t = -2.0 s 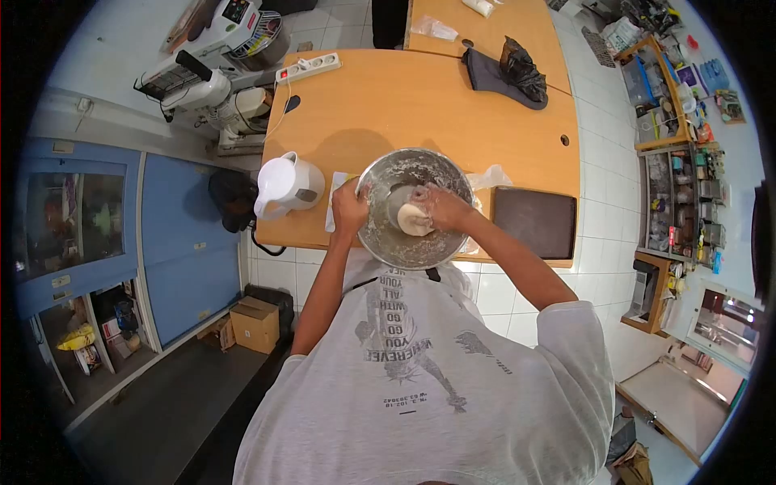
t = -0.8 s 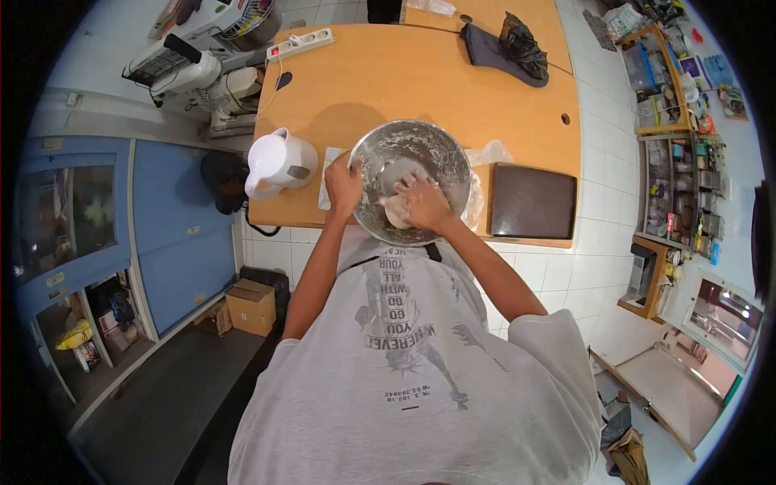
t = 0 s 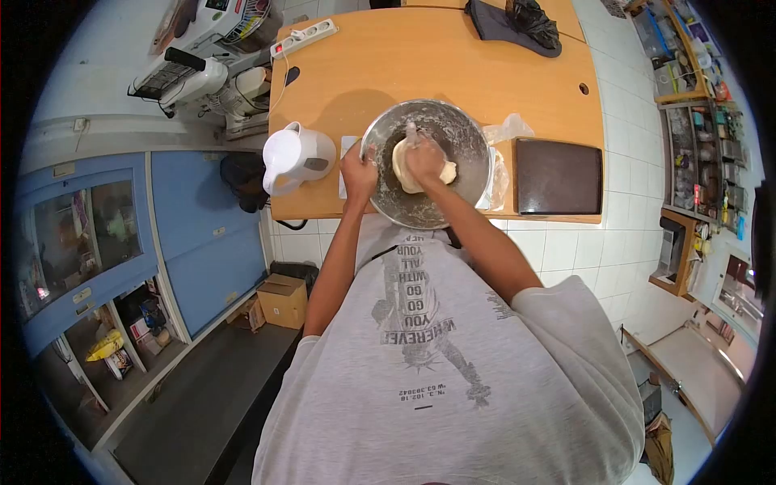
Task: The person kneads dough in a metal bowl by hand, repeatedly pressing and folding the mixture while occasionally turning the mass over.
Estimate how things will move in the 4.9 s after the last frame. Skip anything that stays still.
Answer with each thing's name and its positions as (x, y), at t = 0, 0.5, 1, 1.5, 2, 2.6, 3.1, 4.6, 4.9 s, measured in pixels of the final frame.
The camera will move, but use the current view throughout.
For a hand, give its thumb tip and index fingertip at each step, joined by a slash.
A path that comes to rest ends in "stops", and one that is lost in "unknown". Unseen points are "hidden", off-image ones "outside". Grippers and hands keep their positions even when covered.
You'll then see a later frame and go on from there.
pale dough ball: (418, 166) (401, 191) (408, 166) (391, 191) (404, 162) (411, 186) (406, 176) (411, 185) (415, 174)
right hand: (409, 133)/(414, 136) (401, 203)/(391, 171) (394, 151)/(414, 136) (385, 195)/(382, 171) (403, 133)/(423, 131) (409, 187)/(414, 162) (386, 170)/(392, 152) (405, 212)/(396, 190) (396, 199)/(393, 181)

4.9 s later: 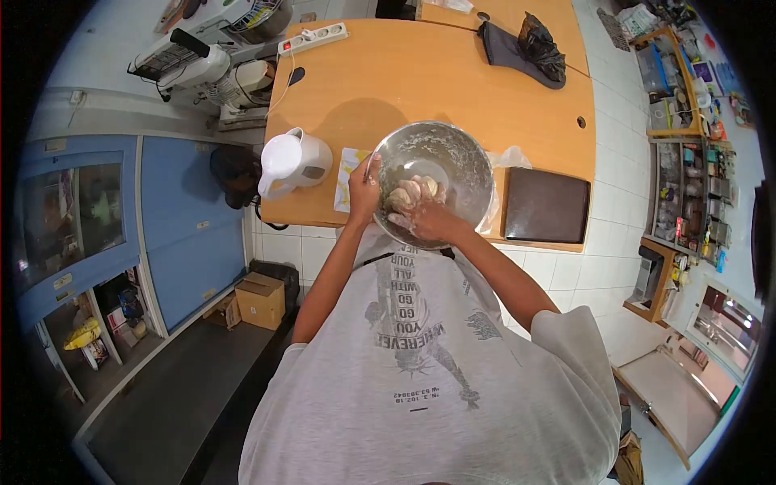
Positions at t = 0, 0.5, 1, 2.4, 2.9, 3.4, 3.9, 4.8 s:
right hand: (392, 218)/(390, 199) (392, 175)/(389, 163) (484, 140)/(424, 140) (415, 212)/(415, 185) (396, 197)/(402, 179) (407, 155)/(415, 148) (482, 131)/(430, 127) (407, 189)/(404, 160)

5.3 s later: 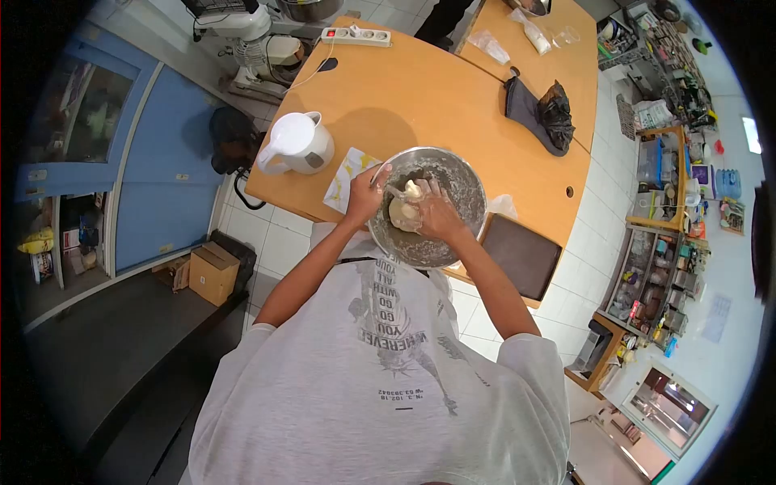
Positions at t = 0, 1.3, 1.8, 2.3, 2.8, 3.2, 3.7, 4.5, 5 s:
right hand: (405, 219)/(402, 192) (399, 219)/(403, 196) (409, 219)/(406, 201) (407, 194)/(407, 185) (404, 221)/(403, 189) (408, 223)/(405, 201) (409, 187)/(412, 179) (405, 200)/(412, 172) (407, 202)/(412, 172)

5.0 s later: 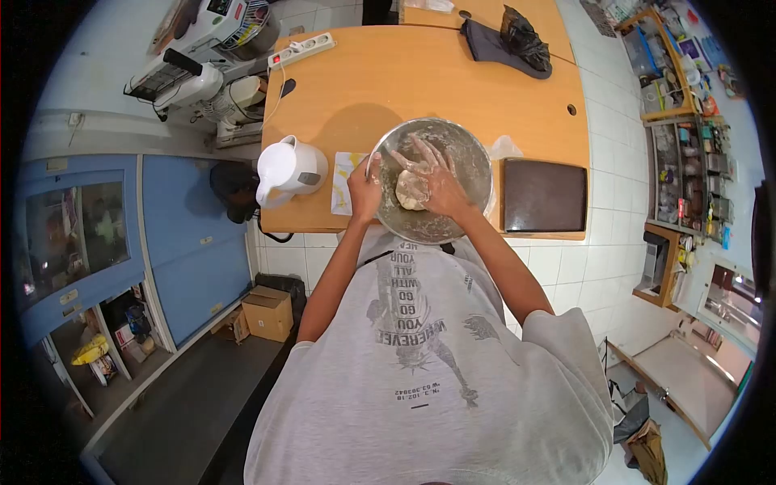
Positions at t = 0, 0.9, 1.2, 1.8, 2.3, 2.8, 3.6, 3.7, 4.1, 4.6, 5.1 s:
right hand: (404, 183)/(396, 152) (404, 166)/(404, 158) (399, 152)/(407, 157) (407, 193)/(402, 168) (398, 186)/(393, 161) (404, 196)/(398, 170) (396, 174)/(400, 168) (398, 173)/(400, 167) (411, 201)/(404, 175) (409, 193)/(402, 160) (401, 189)/(406, 159)

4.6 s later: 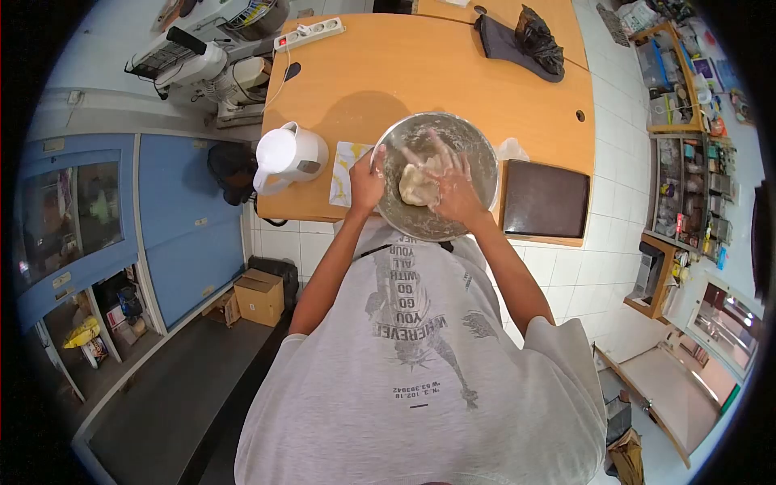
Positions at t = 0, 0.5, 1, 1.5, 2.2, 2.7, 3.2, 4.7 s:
right hand: (411, 189)/(406, 155) (403, 184)/(410, 154) (405, 155)/(412, 150) (401, 182)/(404, 146) (397, 158)/(402, 151) (415, 206)/(415, 164) (398, 181)/(406, 155) (402, 182)/(405, 153)

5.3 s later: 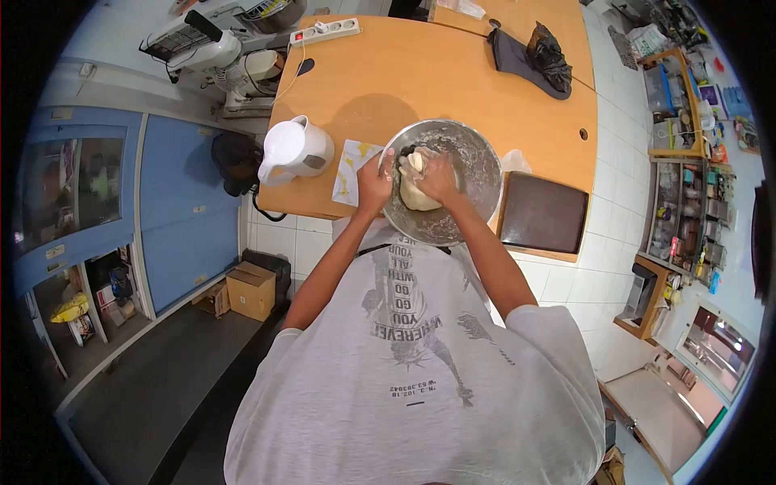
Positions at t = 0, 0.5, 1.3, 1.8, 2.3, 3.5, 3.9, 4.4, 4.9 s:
right hand: (403, 166)/(411, 151) (507, 158)/(458, 135) (408, 172)/(408, 159) (407, 160)/(421, 162) (428, 188)/(426, 155) (408, 171)/(426, 152) (405, 166)/(414, 151) (404, 174)/(420, 149) (421, 173)/(427, 157)

